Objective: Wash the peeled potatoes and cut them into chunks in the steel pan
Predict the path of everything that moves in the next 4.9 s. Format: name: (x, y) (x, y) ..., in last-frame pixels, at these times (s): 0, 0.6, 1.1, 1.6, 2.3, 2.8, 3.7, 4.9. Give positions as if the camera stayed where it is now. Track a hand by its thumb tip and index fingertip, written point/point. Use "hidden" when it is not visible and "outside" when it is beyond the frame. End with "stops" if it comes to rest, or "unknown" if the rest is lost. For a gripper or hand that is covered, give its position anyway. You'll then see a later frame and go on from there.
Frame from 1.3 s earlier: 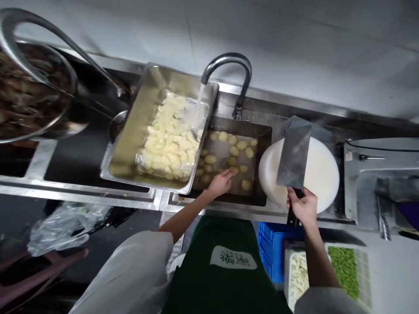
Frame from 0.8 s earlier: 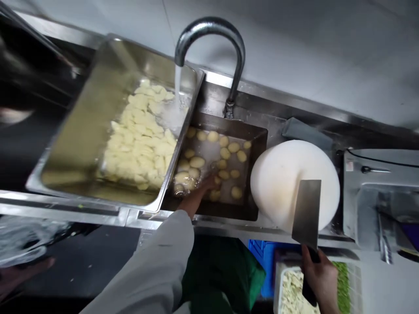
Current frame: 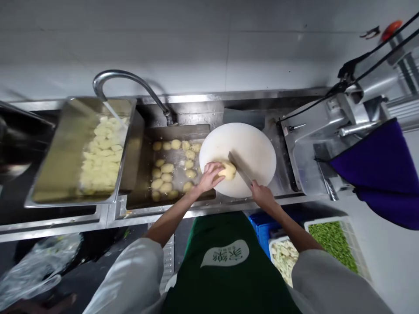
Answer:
steel cleaver with black handle: (240, 170) (235, 176) (222, 166) (243, 161) (232, 167) (229, 162) (262, 161) (233, 175)
left hand: (225, 178)/(226, 170) (224, 175)/(228, 173) (222, 177)/(225, 174) (234, 167)/(233, 165) (240, 143)/(241, 143) (250, 165)/(241, 165) (228, 143)/(223, 136) (225, 174)/(228, 174)
right hand: (251, 187)/(253, 187) (252, 195)/(254, 194) (236, 183)/(235, 182) (254, 177)/(256, 177) (244, 183)/(241, 178) (241, 182)/(242, 179) (269, 182)/(270, 184) (250, 193)/(253, 195)

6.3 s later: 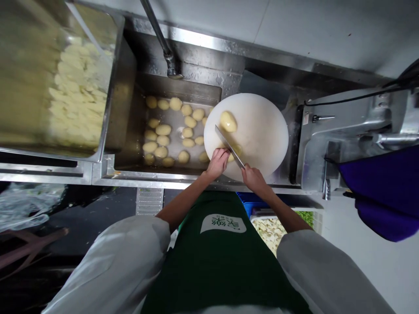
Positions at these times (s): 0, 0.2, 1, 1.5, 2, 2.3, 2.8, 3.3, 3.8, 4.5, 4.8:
steel cleaver with black handle: (230, 147) (231, 147) (224, 143) (222, 142) (221, 142) (219, 142) (219, 143) (217, 142) (215, 143) stops
left hand: (228, 155)/(232, 153) (228, 156)/(232, 153) (225, 157)/(230, 155) (224, 158)/(228, 156) (224, 160)/(228, 157) (222, 160)/(227, 157) (221, 161)/(225, 158) (221, 161)/(225, 157) (220, 160)/(224, 158) (219, 162)/(220, 159) (218, 161)/(220, 160)
right hand: (244, 171)/(246, 172) (243, 171)/(245, 173) (238, 168)/(240, 170) (236, 167)/(238, 168) (234, 168)/(237, 169) (233, 167)/(235, 168) (232, 170)/(236, 171) (231, 169)/(234, 171) (229, 168)/(232, 170) (227, 166)/(230, 168) (228, 166)/(230, 167)

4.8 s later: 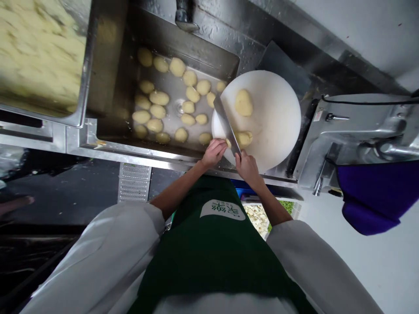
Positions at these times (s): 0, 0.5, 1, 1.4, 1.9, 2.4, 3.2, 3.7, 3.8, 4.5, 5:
steel cleaver with black handle: (226, 124) (226, 120) (226, 117) (222, 119) (223, 140) (248, 145) (238, 132) (245, 113) (266, 104) (251, 141) (246, 139)
large peeled potato: (240, 140) (242, 139) (244, 138) (242, 139) (259, 133) stops
peeled potato half: (244, 102) (244, 102) (244, 102) (244, 102) (244, 102) (242, 117) (237, 142) (241, 141) (241, 139) (235, 140) (239, 143)
left hand: (226, 148)/(227, 147) (226, 148)/(228, 148) (226, 148)/(228, 148) (225, 149)/(229, 147) (224, 64)/(223, 64) unknown
right hand: (237, 155)/(237, 156) (237, 153)/(238, 154) (238, 152)/(239, 153) (235, 149)/(235, 151) (239, 163)/(240, 165) (256, 170)/(255, 171) (251, 159)/(251, 160) (256, 146)/(254, 146) (266, 145)/(264, 145) (252, 167)/(251, 168) (252, 166)/(250, 166)

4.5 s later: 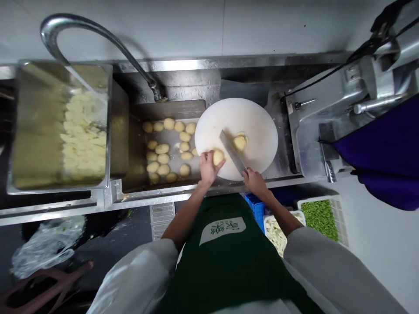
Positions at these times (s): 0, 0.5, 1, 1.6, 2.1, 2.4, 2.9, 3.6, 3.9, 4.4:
steel cleaver with black handle: (232, 153) (226, 153) (220, 147) (214, 144) (213, 145) (212, 144) (210, 144) (209, 146) (209, 146) (208, 150)
left hand: (222, 161)/(212, 153) (222, 157)/(224, 158) (222, 158)/(225, 158) (221, 161)/(224, 159) (221, 160)/(224, 158) (220, 162)/(223, 160) (219, 163)/(222, 160) (218, 165)/(222, 162) stops
right hand: (242, 174)/(243, 175) (239, 174)/(240, 174) (235, 168)/(236, 169) (231, 166)/(232, 167) (228, 164)/(231, 165) (229, 165)/(232, 166) (227, 166)/(230, 166) (226, 168)/(228, 168) stops

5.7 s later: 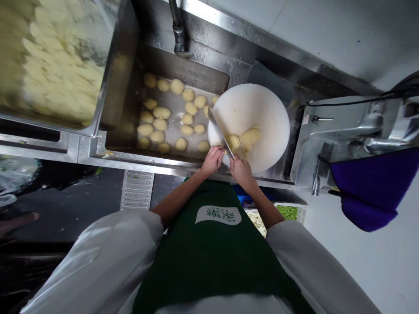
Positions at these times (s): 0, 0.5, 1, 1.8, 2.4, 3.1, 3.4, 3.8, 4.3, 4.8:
steel cleaver with black handle: (221, 132) (219, 133) (219, 136) (219, 133) (279, 153) (257, 155) (256, 161) (249, 162) (203, 140) (70, 62)
large bunch of potato slices: hidden hidden hidden hidden (245, 142) (253, 139) (252, 141) (250, 144) (201, 120) (58, 82)
left hand: (223, 154)/(226, 153) (222, 155)/(225, 153) (223, 156)/(225, 154) (223, 152)/(223, 150) (239, 157)/(241, 139) (255, 159)/(257, 148) (252, 160)/(253, 145) (254, 162)/(256, 152) (209, 139)/(207, 123) (6, 33)/(19, 32)
right hand: (232, 160)/(233, 161) (231, 161)/(232, 162) (230, 161)/(231, 162) (232, 161)/(233, 162) (271, 171)/(274, 178) (245, 171)/(247, 179) (246, 177)/(247, 184) (239, 177)/(240, 182) (196, 166)/(201, 174) (85, 105)/(108, 112)

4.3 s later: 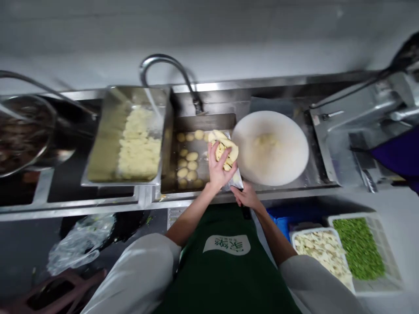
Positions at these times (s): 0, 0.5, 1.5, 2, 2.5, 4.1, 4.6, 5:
steel cleaver with black handle: (229, 164) (149, 142) (282, 151) (244, 142) (131, 139) (276, 153) (271, 151) (266, 165)
large bunch of potato slices: (224, 150) (133, 157) hidden hidden hidden hidden hidden hidden
small bunch of potato slices: (265, 141) (265, 141) (275, 144) (240, 137) (131, 142) hidden hidden hidden
whole peeled potato: hidden hidden hidden hidden hidden hidden (248, 150) (256, 155)
left hand: (234, 162)/(230, 150) (117, 140)/(120, 137) (280, 155)/(282, 142) (245, 140)/(243, 133) (132, 134)/(133, 123) unknown
right hand: (229, 188)/(235, 193) (156, 163)/(167, 163) (276, 167)/(278, 176) (238, 164)/(243, 169) (130, 158)/(136, 155) (274, 172)/(280, 178) (275, 171)/(274, 174) (277, 185)/(276, 187)

